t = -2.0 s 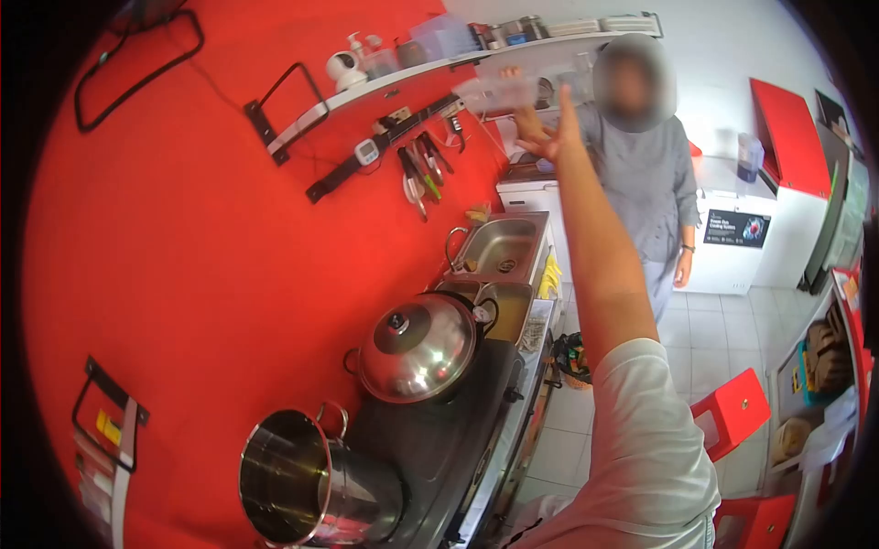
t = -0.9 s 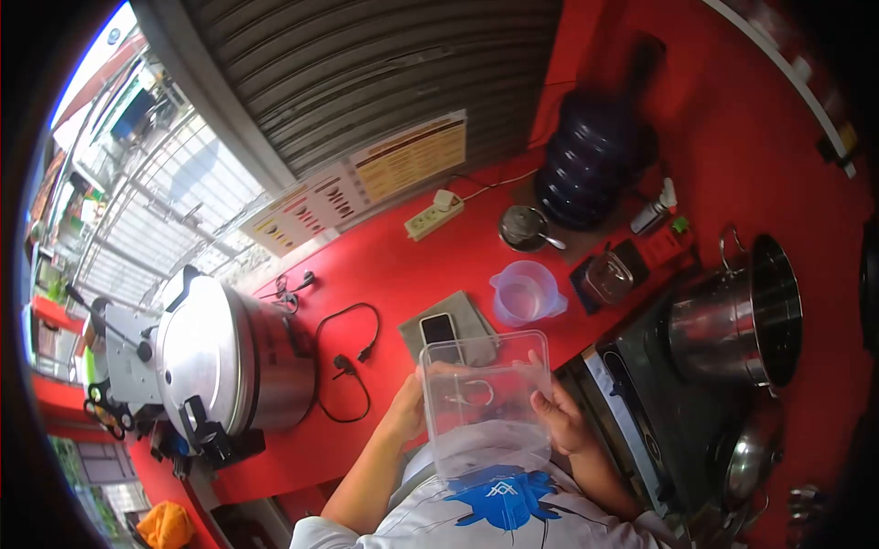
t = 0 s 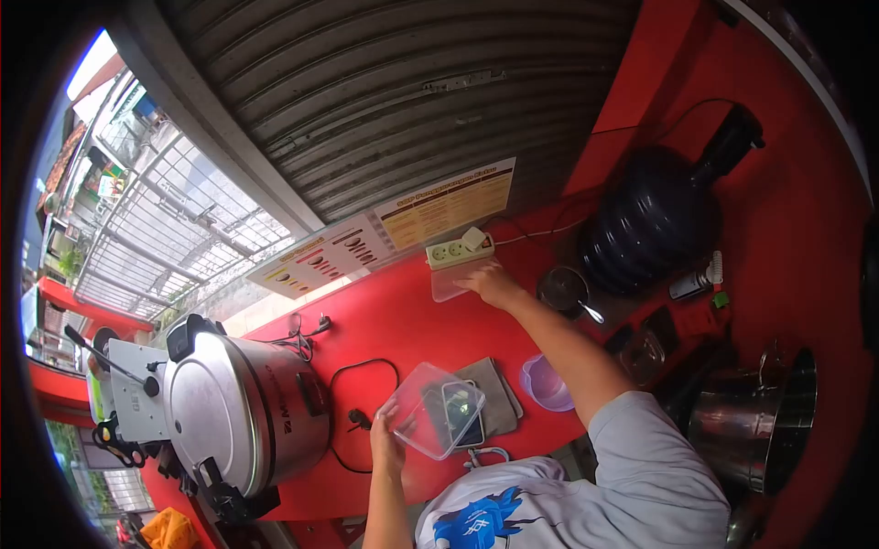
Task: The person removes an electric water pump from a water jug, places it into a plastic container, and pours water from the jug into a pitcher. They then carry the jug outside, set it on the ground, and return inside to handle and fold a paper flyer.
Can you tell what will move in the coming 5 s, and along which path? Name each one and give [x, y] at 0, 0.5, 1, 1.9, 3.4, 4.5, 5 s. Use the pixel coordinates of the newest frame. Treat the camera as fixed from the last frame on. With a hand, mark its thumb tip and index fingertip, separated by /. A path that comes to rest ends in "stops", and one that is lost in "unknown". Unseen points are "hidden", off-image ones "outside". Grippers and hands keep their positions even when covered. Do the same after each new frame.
clear plastic container: [431, 409] [433, 338] [437, 320] [457, 309] stops
clear plastic lid: [460, 280] [483, 285] [449, 312] hidden hidden hidden hidden
black electric water pump with hose: hidden hidden hidden [836, 135] outside [405, 195] [411, 221]
thin black charging cable: [659, 121] [659, 121] [659, 121] [717, 97] [571, 67] [488, 216] [498, 228]
left hand: [383, 409]/[392, 399] [393, 329]/[393, 320] [396, 313]/[395, 313] [636, 198]/[639, 172] outside [389, 246]/[404, 201] [398, 262]/[422, 208]
right hand: [473, 284]/[457, 283] [505, 291]/[485, 292] [487, 307]/[474, 288] [752, 106]/[756, 99] [662, 186]/[656, 168] [448, 331]/[449, 330] [466, 307]/[476, 303]

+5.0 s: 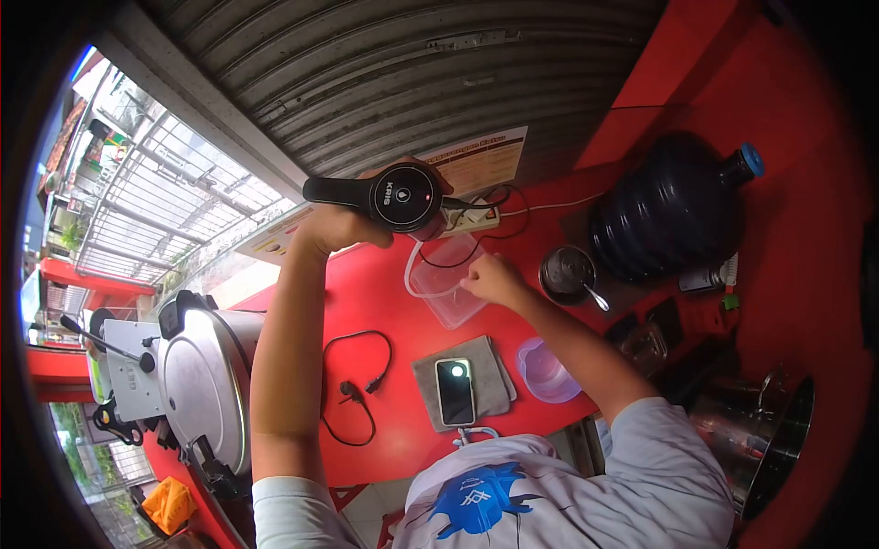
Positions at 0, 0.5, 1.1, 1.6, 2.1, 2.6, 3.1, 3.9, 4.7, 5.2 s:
black electric water pump with hose: [402, 198] [422, 160] [438, 178] [420, 191] [380, 138] [377, 129] [477, 182] [526, 232] [471, 255] [475, 258]
thin black charging cable: [501, 209] [517, 177] [621, 111] [520, 201] [515, 198] [506, 193] stops
left hand: [384, 246]/[415, 183] [417, 216]/[449, 156] [422, 224]/[486, 162] [411, 238]/[463, 174] [399, 157]/[379, 131] [390, 154]/[370, 124] [449, 221]/[473, 179] [407, 322]/[408, 313] [414, 318]/[407, 308] [437, 298]/[417, 291]
right hand: [463, 285]/[474, 281] [490, 180]/[501, 165] [623, 33]/[624, 28] [561, 188]/[569, 181] [390, 159]/[372, 124] [396, 91]/[399, 84] [486, 220]/[444, 163] [528, 261]/[516, 215] [476, 252]/[456, 259] [480, 249]/[459, 258]

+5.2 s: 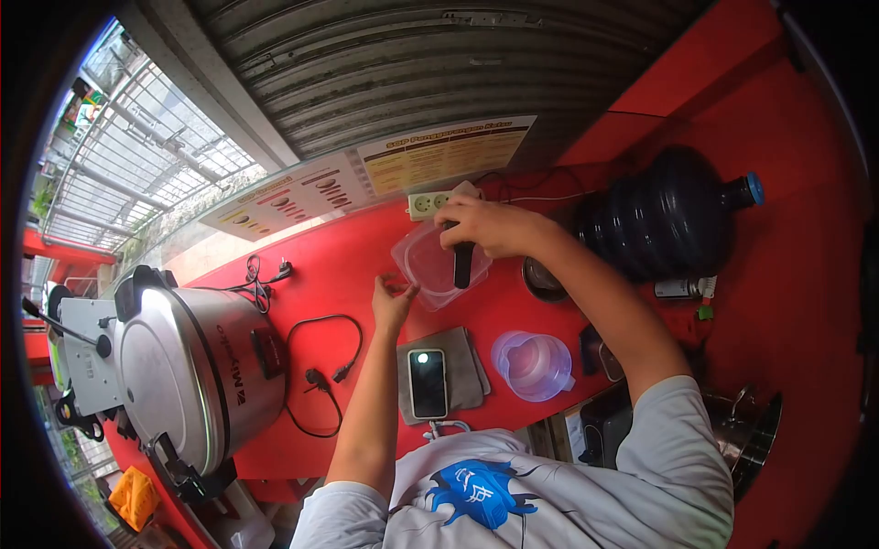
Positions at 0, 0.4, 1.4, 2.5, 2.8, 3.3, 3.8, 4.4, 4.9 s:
clear plastic container: [438, 264] [441, 268] [422, 262] [371, 245] stops
black electric water pump with hose: [463, 247] [462, 265] [417, 274] [417, 274] [360, 244] [353, 263] [362, 249] [382, 234] [389, 235]
left hand: [414, 285]/[392, 275] [423, 278]/[402, 264] [393, 290]/[383, 283] [336, 303]/[330, 288] [351, 293]/[340, 286] [355, 307]/[346, 288] [354, 297]/[341, 282] [350, 288]/[344, 279] [354, 285]/[348, 279]
right hand: [475, 239]/[452, 246] [455, 260]/[448, 257] [451, 245]/[468, 245] [458, 214]/[469, 204] [371, 270]/[374, 263] [368, 301]/[370, 281] [377, 289]/[379, 267] [422, 246]/[417, 245] [408, 252]/[419, 246]

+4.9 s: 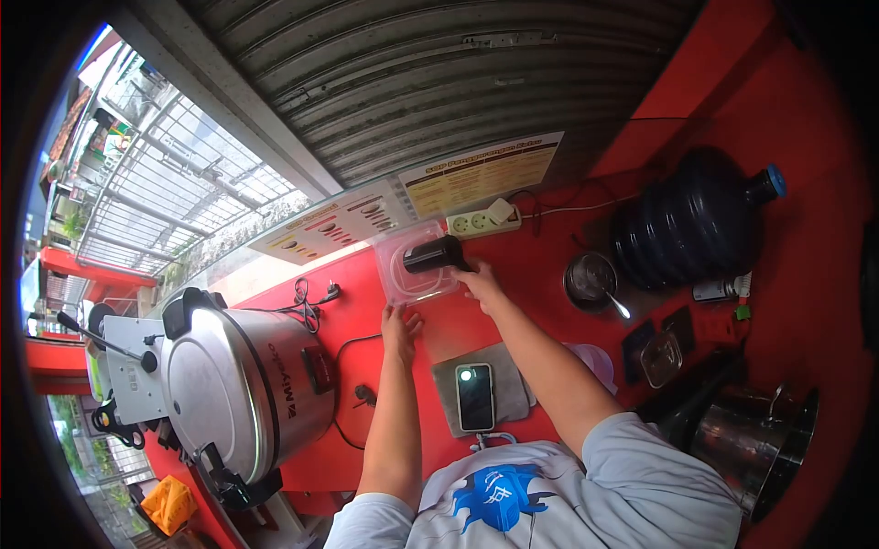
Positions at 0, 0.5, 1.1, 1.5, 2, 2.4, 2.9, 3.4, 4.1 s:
large blue water jug: [689, 221] [689, 221] [689, 221] [689, 221] [706, 206] [753, 193] [815, 481] outside outside
blue jug cap: [775, 180] [775, 180] [775, 180] [775, 180] [791, 157] hidden hidden hidden hidden
left hand: [401, 304]/[395, 299] [404, 305]/[393, 301] [401, 331]/[402, 326] [412, 350]/[403, 331] [394, 417]/[385, 400] [392, 456]/[386, 440] [326, 507]/[313, 479] unknown
right hand: [452, 271]/[463, 264] [473, 283]/[481, 256] [472, 257]/[482, 235] [793, 187]/[810, 194] [766, 159]/[775, 161] [820, 140]/[827, 145] unknown

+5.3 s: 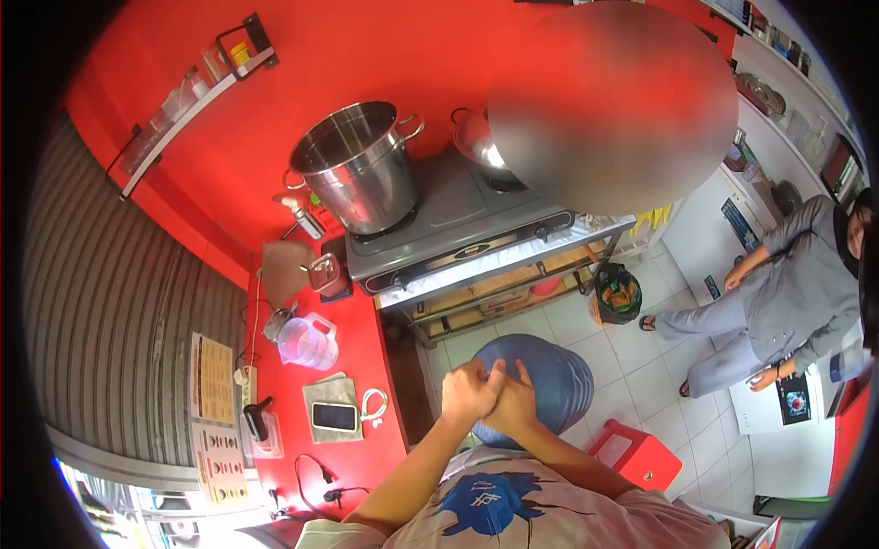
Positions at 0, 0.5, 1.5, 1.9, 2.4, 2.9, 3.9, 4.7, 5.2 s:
large blue water jug: [533, 388] [512, 391] [489, 383] [502, 381] [510, 382] [538, 390] [553, 377] [483, 378] [429, 376]
blue jug cap: hidden hidden hidden hidden [457, 382] hidden hidden hidden [370, 459]
left hand: [501, 365]/[480, 383] [459, 367]/[460, 376] [437, 366]/[439, 377] [454, 361]/[455, 372] [438, 353]/[440, 373] [299, 310]/[277, 300] [384, 390]/[396, 387] unknown
right hand: [477, 402]/[482, 381] [460, 402]/[465, 384] [447, 404]/[446, 379] [458, 397]/[461, 377] [488, 390]/[495, 362] [527, 400]/[534, 380] [528, 389]/[539, 361] unknown

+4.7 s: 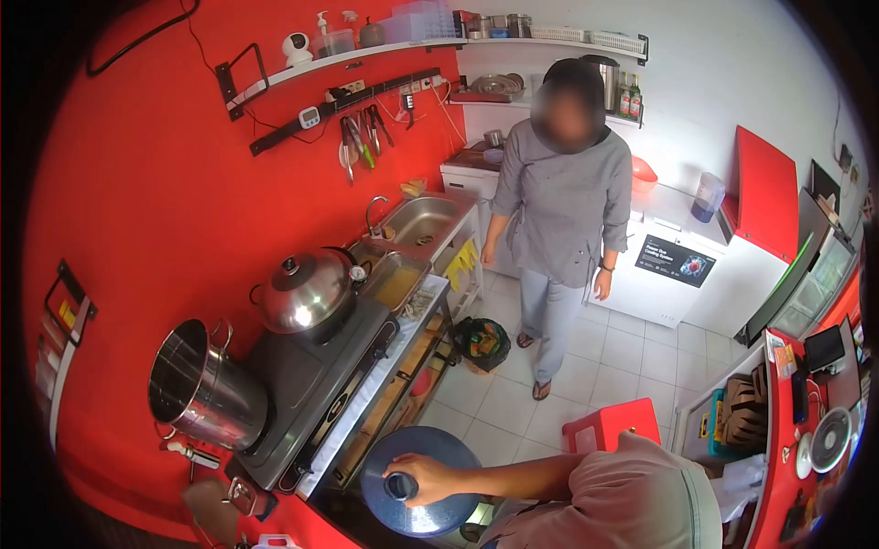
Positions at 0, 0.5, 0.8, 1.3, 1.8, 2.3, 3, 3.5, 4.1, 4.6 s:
large blue water jug: [415, 505] [369, 538] outside outside outside [347, 538] [338, 533] [334, 545] [325, 543] [317, 546]
translucent purple measuring pitcher: [275, 544] [275, 544] [275, 544] outside [302, 542] [311, 542] stops

